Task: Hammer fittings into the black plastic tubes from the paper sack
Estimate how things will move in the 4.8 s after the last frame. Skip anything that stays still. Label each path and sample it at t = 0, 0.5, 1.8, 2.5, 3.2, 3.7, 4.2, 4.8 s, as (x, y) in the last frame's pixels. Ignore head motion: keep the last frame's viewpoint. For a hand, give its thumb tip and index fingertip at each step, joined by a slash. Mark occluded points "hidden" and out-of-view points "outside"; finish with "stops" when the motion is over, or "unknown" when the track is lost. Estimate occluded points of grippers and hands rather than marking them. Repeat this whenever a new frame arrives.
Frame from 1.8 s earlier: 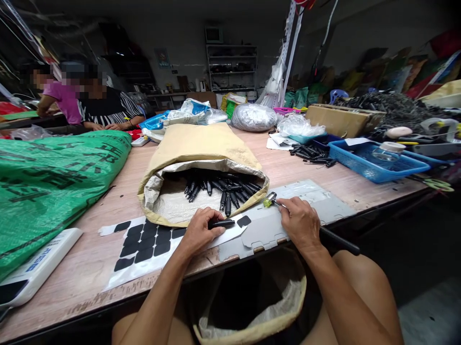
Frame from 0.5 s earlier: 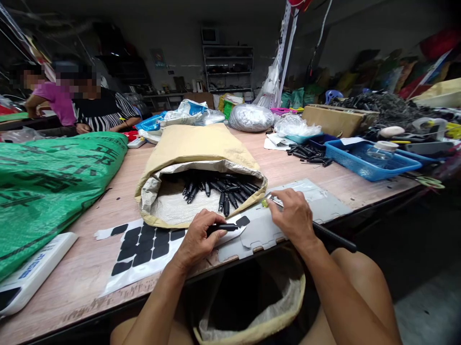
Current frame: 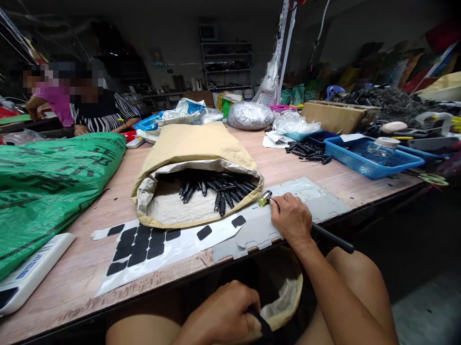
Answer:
small mallet with yellow and black head: (308, 223) (308, 223) (307, 224) (257, 246) (306, 225) stops
black plastic tube: (218, 201) (218, 201) (214, 225) (211, 225) (215, 225) (230, 245) hidden hidden
right hand: (274, 201)/(274, 202) (274, 201)/(274, 202) (275, 200)/(274, 199) (225, 226)/(220, 222) (273, 199)/(271, 195) (274, 201)/(273, 198) stops

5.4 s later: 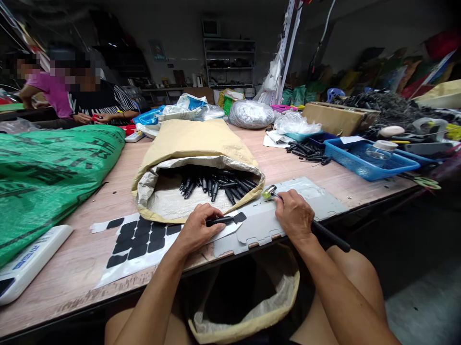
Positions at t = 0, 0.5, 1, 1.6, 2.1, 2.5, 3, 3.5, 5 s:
small mallet with yellow and black head: (308, 221) (269, 239) (268, 239) (311, 217) (309, 215) (310, 215) (310, 215) (310, 214) (272, 239)
black plastic tube: (220, 221) (219, 220) (219, 219) (219, 219) (238, 243) hidden hidden hidden hidden
black plastic tube: (230, 196) (230, 196) (230, 196) (230, 196) (230, 196) (230, 196) (231, 196) (221, 192) (219, 221)
left hand: (224, 224)/(224, 219) (222, 224)/(224, 219) (221, 222)/(224, 218) (220, 218)/(223, 219) (237, 245)/(240, 249) (242, 299)/(247, 289) (231, 194)/(228, 200) (225, 198)/(221, 199) (223, 225)/(222, 220)
right hand: (279, 198)/(279, 197) (239, 216)/(232, 208) (239, 217)/(234, 210) (282, 193)/(281, 190) (280, 195)/(279, 192) (280, 195)/(280, 192) (280, 195)/(280, 191) (280, 195)/(280, 192) (242, 215)/(234, 209)

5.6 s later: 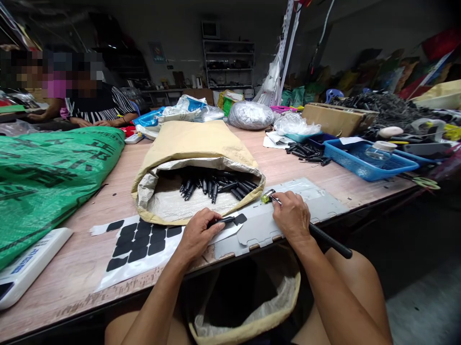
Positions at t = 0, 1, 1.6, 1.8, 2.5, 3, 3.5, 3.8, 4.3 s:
small mallet with yellow and black head: (308, 225) (308, 224) (308, 224) (308, 224) (308, 224) (308, 224) (308, 224) (310, 224) (286, 241)
black plastic tube: (221, 221) (224, 219) (222, 220) (230, 231) hidden hidden hidden hidden hidden
black plastic tube: hidden hidden hidden hidden hidden (214, 188) (224, 217) (225, 217) (225, 223)
left hand: (223, 223)/(223, 222) (218, 222)/(222, 219) (220, 218)/(223, 221) (229, 231)/(233, 236) (255, 303)/(256, 293) (219, 192)/(213, 193) (226, 219)/(223, 215) (226, 221)/(224, 216) (226, 228)/(226, 223)
right hand: (277, 202)/(273, 196) (228, 224)/(234, 224) (247, 218)/(250, 220) (247, 218)/(251, 224) (248, 218)/(251, 224) (248, 216)/(253, 224) (252, 212)/(254, 219) (281, 204)/(284, 199) (263, 219)/(259, 208)

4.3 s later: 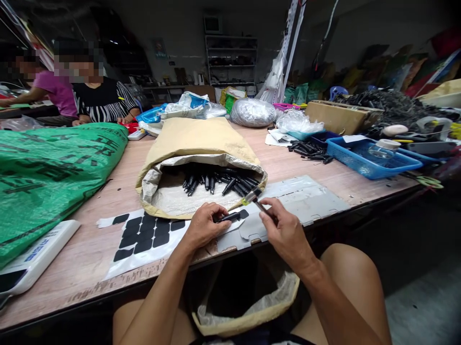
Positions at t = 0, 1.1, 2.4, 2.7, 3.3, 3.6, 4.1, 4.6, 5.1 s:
small mallet with yellow and black head: (288, 235) (288, 230) (311, 219) (311, 218) (310, 217) (310, 217) (309, 223) (268, 233) (275, 233)
black plastic tube: (228, 218) (228, 217) (261, 292) hidden hidden hidden hidden hidden hidden
black plastic tube: (228, 187) (228, 187) (228, 187) (228, 187) (229, 184) (225, 186) (224, 217) stops
left hand: (228, 222)/(229, 218) (228, 223)/(228, 218) (255, 294)/(260, 292) (258, 291)/(264, 279) (234, 187)/(230, 185) (229, 193)/(227, 191) (228, 219)/(227, 214) stops
right hand: (265, 214)/(262, 204) (267, 214)/(254, 199) (282, 199)/(280, 194) (281, 199)/(280, 195) (281, 200)/(280, 194) (281, 200)/(280, 194) (282, 198)/(278, 192) (241, 215)/(232, 206) (251, 212)/(241, 204)

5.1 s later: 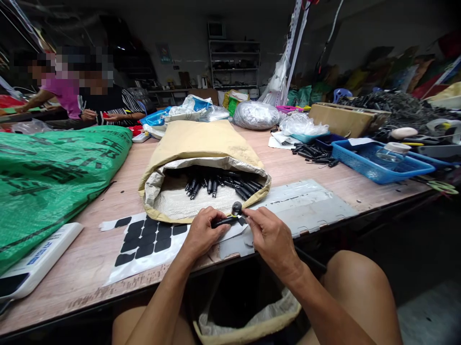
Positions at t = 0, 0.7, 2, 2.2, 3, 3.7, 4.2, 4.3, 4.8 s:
small mallet with yellow and black head: (279, 241) (319, 227) (318, 226) (319, 226) (319, 230) (278, 242) (309, 230) (326, 232) (319, 224)
black plastic tube: (242, 193) (242, 193) (243, 191) (239, 195) (228, 221) stops
left hand: (228, 224)/(227, 221) (222, 212)/(218, 227) (244, 192)/(237, 197) (242, 189)/(235, 194) (230, 224)/(229, 220) (228, 224)/(231, 221) (228, 218)/(230, 221) (226, 213)/(225, 226) (225, 212)/(222, 228)
right hand: (254, 217)/(243, 209) (288, 203)/(284, 197) (287, 203)/(285, 196) (287, 203)/(285, 196) (289, 202)/(285, 196) (250, 219)/(240, 210) (281, 204)/(275, 197) (292, 203)/(288, 198) (289, 200)/(286, 196)

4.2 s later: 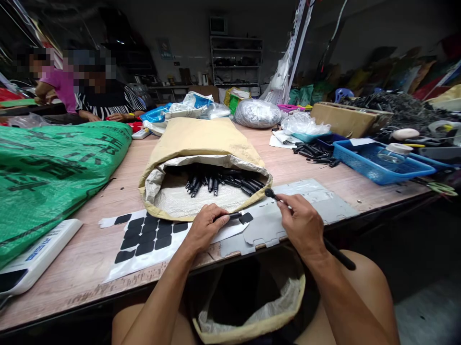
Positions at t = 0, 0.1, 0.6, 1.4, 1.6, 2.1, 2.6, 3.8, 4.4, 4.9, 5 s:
small mallet with yellow and black head: (310, 229) (327, 231) (320, 223) (318, 221) (317, 221) (318, 222) (319, 223) (319, 222) (317, 224) (282, 234) (278, 235)
black plastic tube: (229, 217) (229, 215) (229, 215) (230, 217) (229, 217) (262, 279) hidden hidden hidden hidden hidden
black plastic tube: hidden hidden hidden hidden hidden hidden hidden (225, 182) (234, 218) (233, 221) (229, 221)
left hand: (229, 216)/(231, 219) (228, 211)/(226, 224) (226, 211)/(224, 226) (227, 211)/(224, 228) (227, 210)/(223, 227) (258, 282)/(258, 283) (267, 250)/(278, 246) (223, 192)/(225, 189) (235, 221)/(234, 218) stops
right hand: (282, 203)/(277, 196) (293, 202)/(289, 197) (290, 199)/(288, 195) (290, 200)/(288, 193) (290, 200)/(287, 193) (289, 200)/(287, 193) (289, 200)/(287, 193) (290, 200)/(287, 193) (292, 198)/(287, 193) (255, 216)/(243, 206) (253, 218)/(240, 209)

